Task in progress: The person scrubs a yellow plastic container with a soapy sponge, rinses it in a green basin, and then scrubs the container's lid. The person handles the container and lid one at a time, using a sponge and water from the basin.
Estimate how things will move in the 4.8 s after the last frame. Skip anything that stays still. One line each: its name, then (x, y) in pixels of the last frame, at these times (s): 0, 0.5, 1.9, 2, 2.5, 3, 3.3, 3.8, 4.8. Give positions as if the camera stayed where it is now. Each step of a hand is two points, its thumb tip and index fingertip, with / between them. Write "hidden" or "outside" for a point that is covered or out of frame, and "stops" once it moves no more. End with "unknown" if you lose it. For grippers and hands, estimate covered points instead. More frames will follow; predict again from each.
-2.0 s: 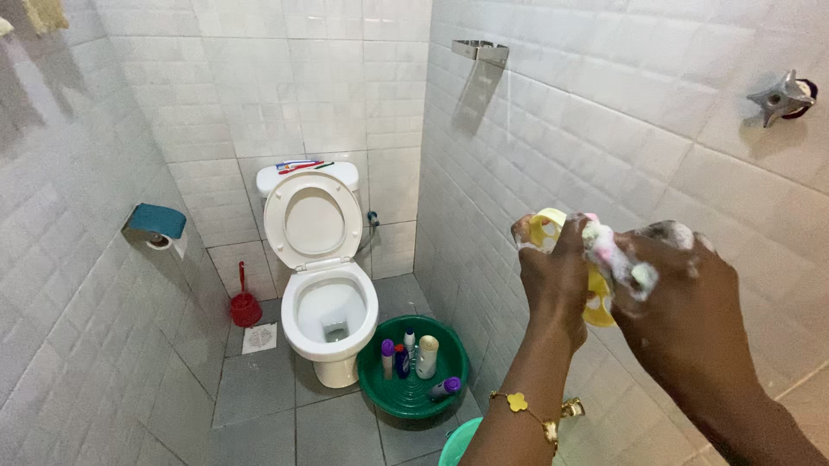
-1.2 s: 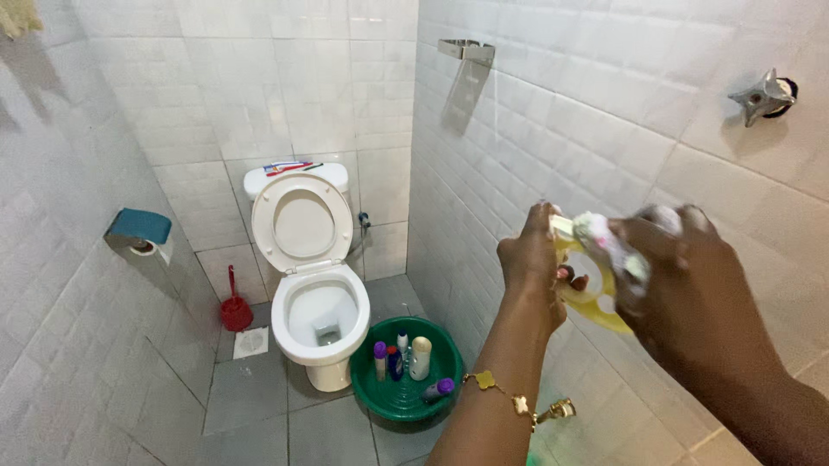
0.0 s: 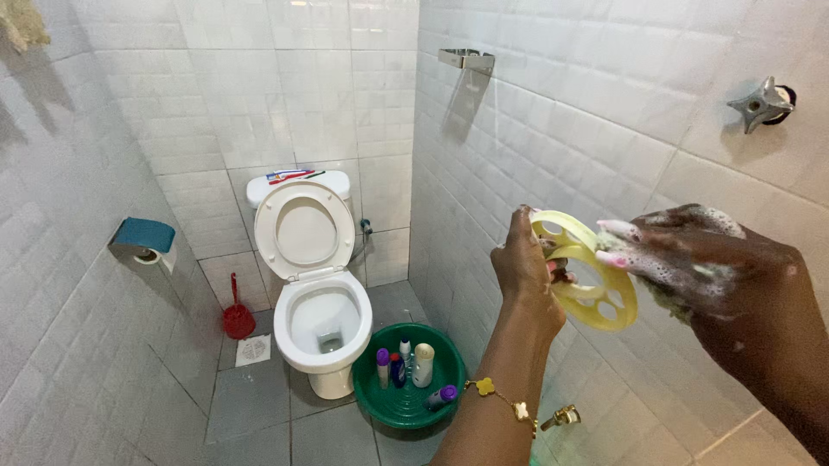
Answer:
yellow plastic lid with holes: (583, 269) (582, 274) (590, 258) (597, 261) (610, 279) (606, 286) (618, 284) (620, 283) (584, 248)
soapy pale green sponge cloth: (658, 285) (662, 296) (668, 303) (671, 299) (678, 295) (680, 296) (689, 291) (687, 296) (652, 312)
left hand: (523, 210)/(547, 230) (528, 212)/(551, 236) (528, 206)/(560, 217) (541, 200)/(566, 219) (588, 205)/(582, 242) (581, 226)/(580, 254) (589, 220)/(584, 240) (595, 215)/(587, 233) (577, 203)/(579, 222)
right hand: (643, 281)/(616, 242) (652, 282)/(640, 250) (661, 271)/(649, 251) (675, 255)/(656, 251) (652, 253)/(646, 244) (657, 254)/(649, 246) (659, 240)/(655, 238) (656, 261)/(622, 238) (622, 289)/(613, 258)

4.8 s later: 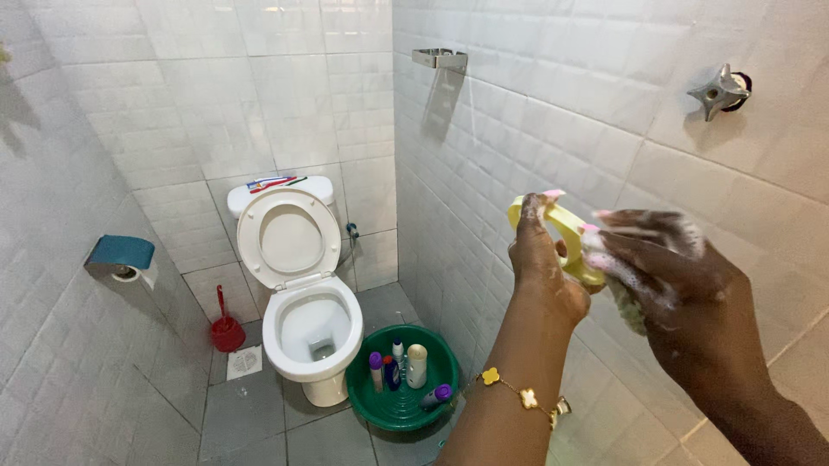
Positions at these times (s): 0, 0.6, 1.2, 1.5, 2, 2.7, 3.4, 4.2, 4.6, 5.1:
yellow plastic lid with holes: (562, 238) (559, 239) (574, 259) (579, 265) (567, 238) (562, 250) (585, 263) (580, 264) (584, 262) (603, 250)
soapy pale green sponge cloth: (626, 295) (632, 293) (605, 274) (601, 270) (622, 289) (613, 292) (614, 267) (624, 268) (625, 261) (635, 263)
left hand: (552, 194)/(556, 213) (550, 197)/(549, 213) (552, 196)/(554, 207) (557, 193)/(551, 203) (519, 184)/(544, 208) (523, 186)/(542, 207) (520, 203)/(559, 220) (538, 194)/(564, 231) (543, 199)/(558, 226) (549, 197)/(574, 240)
right hand: (597, 275)/(587, 245) (608, 276)/(595, 248) (591, 253)/(588, 223) (594, 234)/(591, 218) (609, 242)/(603, 232) (591, 252)/(582, 231) (591, 212)/(593, 193) (617, 222)/(607, 206) (603, 236)/(619, 212) (636, 228)/(654, 201)

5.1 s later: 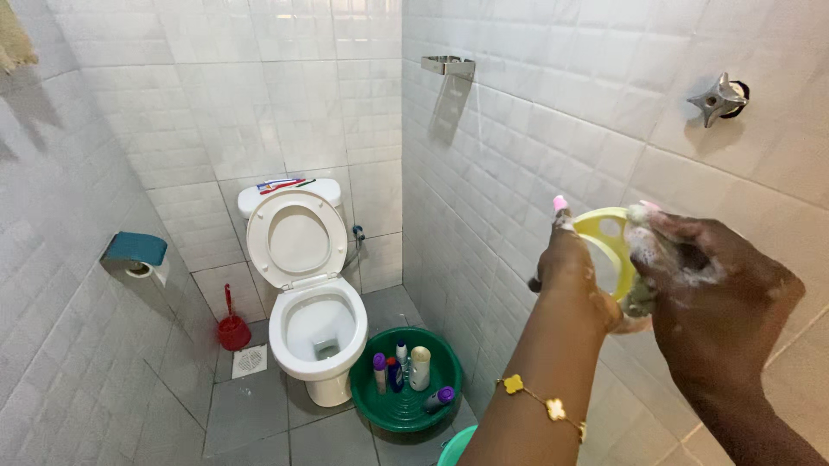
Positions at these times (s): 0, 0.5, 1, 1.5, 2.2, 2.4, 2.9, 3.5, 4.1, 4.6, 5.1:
yellow plastic lid with holes: (609, 256) (590, 260) (573, 253) (599, 278) (570, 255) (579, 262) (579, 255) (579, 247) (581, 274) (595, 242) (598, 271)
soapy pale green sponge cloth: (640, 269) (609, 289) (577, 262) (602, 249) (605, 261) (596, 267) (629, 245) (561, 223) (576, 243) (557, 251) (630, 219)
left hand: (555, 204)/(580, 247) (584, 188)/(588, 199) (528, 188)/(614, 211) (580, 208)/(627, 208) (543, 200)/(569, 208) (564, 202)/(586, 214) (581, 205)/(592, 184) (529, 207)/(593, 195) (551, 213)/(591, 208) (538, 221)/(590, 211) (599, 220)/(607, 219)
right hand: (641, 235)/(659, 209) (601, 263)/(600, 228) (579, 224)/(581, 218) (596, 197)/(603, 192) (599, 282)/(583, 260) (592, 304)/(597, 271) (607, 252)/(611, 254) (583, 276)/(569, 217) (605, 257)/(596, 219) (561, 273)/(552, 230) (617, 222)/(619, 188)

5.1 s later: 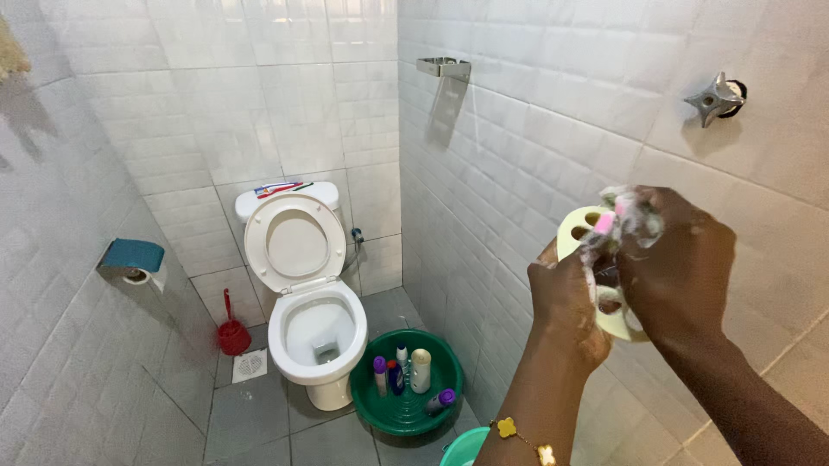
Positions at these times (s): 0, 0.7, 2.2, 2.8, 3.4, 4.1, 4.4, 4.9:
yellow plastic lid with holes: (600, 272) (579, 274) (562, 275) (568, 281) (575, 290) (577, 295) (573, 291) (576, 298)
soapy pale green sponge cloth: (631, 220) (598, 252) (568, 256) (597, 253) (590, 258) (596, 257) (600, 262) (580, 261)
left hand: (600, 221)/(607, 220) (538, 228)/(569, 236) (522, 228)/(578, 222) (523, 226)/(576, 216) (526, 230)/(583, 235) (534, 231)/(582, 231) (531, 229)/(581, 224) (527, 237)/(582, 239)
right hand: (618, 224)/(620, 188) (621, 236)/(598, 217) (578, 285)/(583, 247) (613, 244)/(612, 232) (574, 262)/(563, 234) (573, 277)/(564, 247) (582, 264)/(583, 239) (567, 275)/(554, 250)

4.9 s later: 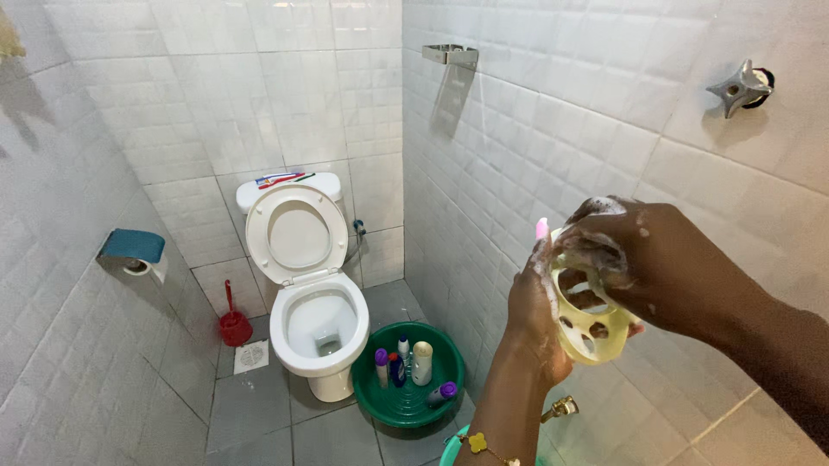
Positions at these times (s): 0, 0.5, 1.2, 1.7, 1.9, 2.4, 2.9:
yellow plastic lid with holes: (587, 295) (569, 265) (560, 236) (570, 248) (565, 234) (566, 236) (572, 241)
soapy pale green sponge cloth: (592, 256) (623, 246) (590, 283) (611, 286) (596, 271) (584, 272) (572, 240)
left hand: (537, 231)/(594, 233) (507, 222)/(572, 208) (515, 203)/(562, 188) (513, 203)/(557, 182) (519, 192)/(562, 172) (518, 181)/(578, 179) (556, 194)/(593, 197)
right hand: (577, 272)/(565, 245) (624, 236)/(618, 230) (587, 276)/(578, 263) (605, 284)/(592, 273) (612, 249)/(595, 234) (605, 285)/(587, 252) (580, 255)/(586, 229)

